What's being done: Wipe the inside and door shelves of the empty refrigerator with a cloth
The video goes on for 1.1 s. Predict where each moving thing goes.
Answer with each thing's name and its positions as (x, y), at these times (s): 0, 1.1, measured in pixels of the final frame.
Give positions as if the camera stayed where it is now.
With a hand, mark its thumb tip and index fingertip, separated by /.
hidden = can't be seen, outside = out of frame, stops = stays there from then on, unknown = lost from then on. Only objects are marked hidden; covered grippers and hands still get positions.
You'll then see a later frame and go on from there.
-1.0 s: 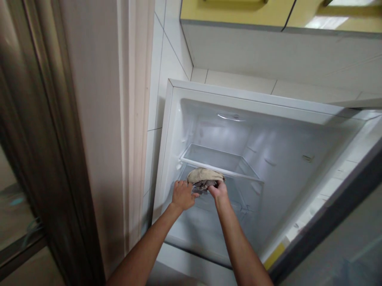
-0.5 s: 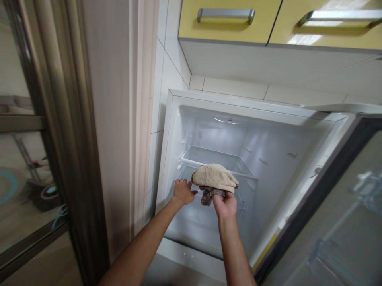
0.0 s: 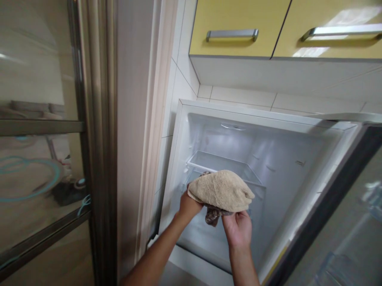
beige and gray patterned cloth: (220, 193) (201, 202)
right hand: (232, 198)/(232, 184) (222, 220)/(223, 208)

